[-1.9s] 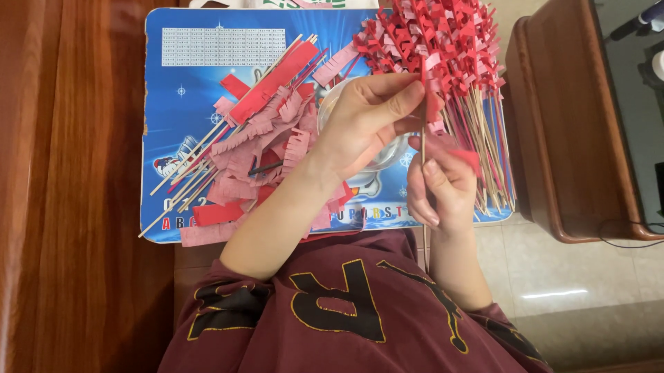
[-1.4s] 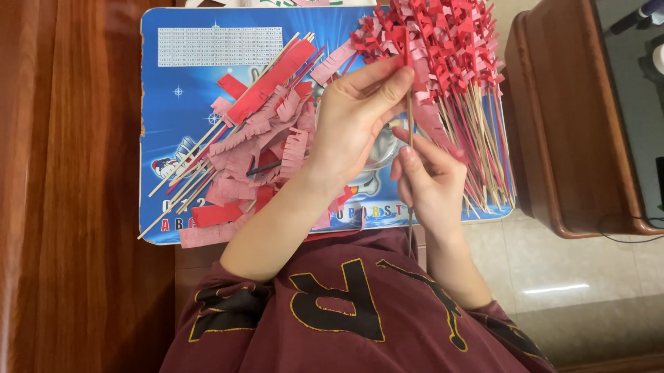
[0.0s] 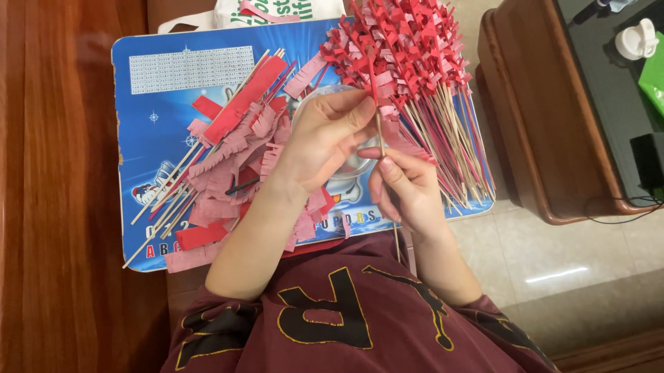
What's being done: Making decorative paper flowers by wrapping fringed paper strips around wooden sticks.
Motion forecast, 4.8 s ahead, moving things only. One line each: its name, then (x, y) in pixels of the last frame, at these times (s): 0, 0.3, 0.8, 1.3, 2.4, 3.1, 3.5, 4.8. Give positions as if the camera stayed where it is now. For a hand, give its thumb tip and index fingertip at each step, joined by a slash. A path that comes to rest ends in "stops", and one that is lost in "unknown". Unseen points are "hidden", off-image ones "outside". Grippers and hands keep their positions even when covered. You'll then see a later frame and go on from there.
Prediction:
wooden stick wrapped with red and pink fringed paper: (377, 114) (378, 115) (376, 112) (357, 99) (365, 100) (354, 96) (364, 101) (295, 97)
left hand: (362, 106)/(377, 96) (365, 104)/(382, 95) (365, 106)/(375, 94) (341, 92)/(356, 80) (346, 95)/(363, 82) (344, 90)/(360, 81) (352, 96)/(365, 90) (286, 91)/(293, 80)
right hand: (388, 160)/(363, 152) (389, 156)/(364, 147) (388, 155)/(363, 148) (377, 157)/(362, 149) (386, 154)/(362, 151) (373, 160)/(364, 146) (382, 152)/(367, 142) (355, 132)/(332, 99)

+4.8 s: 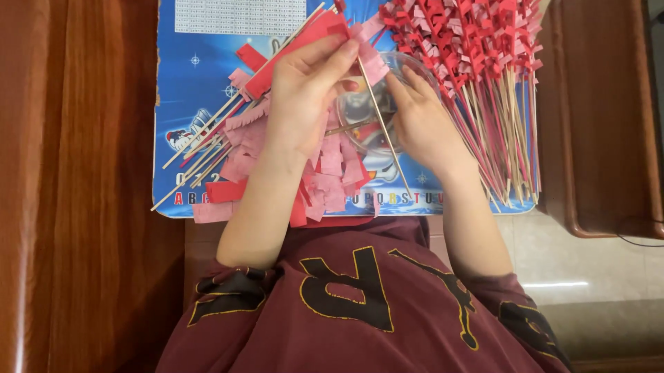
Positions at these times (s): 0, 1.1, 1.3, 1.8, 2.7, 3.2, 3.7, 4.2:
wooden stick wrapped with red and pink fringed paper: (358, 60) (362, 62) (367, 62) (389, 63) (408, 73) (397, 68) (403, 62) (411, 71)
left hand: (350, 52)/(359, 40) (353, 54)/(362, 46) (352, 50)/(359, 38) (373, 64)/(389, 50) (403, 88)/(421, 69) (400, 95)/(415, 92) (408, 101)/(420, 92) (404, 96)/(415, 79)
right hand: (406, 110)/(390, 70) (415, 122)/(395, 97) (390, 130)/(393, 103) (408, 112)/(406, 94) (417, 121)/(407, 113) (420, 132)/(399, 126) (437, 134)/(403, 142) (490, 120)/(458, 83)

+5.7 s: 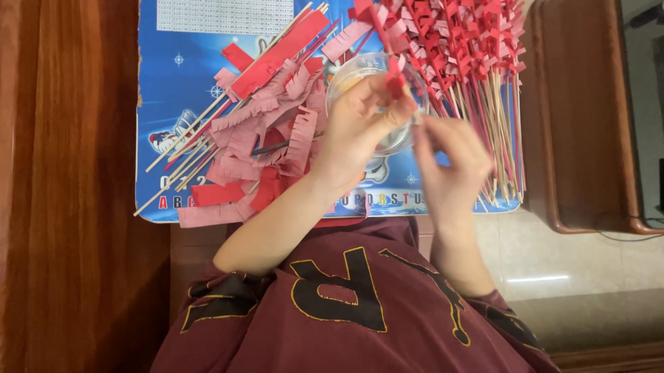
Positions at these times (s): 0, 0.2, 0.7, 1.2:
wooden stick wrapped with red and pink fringed paper: (396, 75) (499, 61) hidden hidden
left hand: (409, 105)/(406, 89) (332, 90)/(348, 87) (258, 34)/outside (214, 47)/(221, 22)
right hand: (417, 127)/(423, 117) (501, 112)/(506, 102) unknown

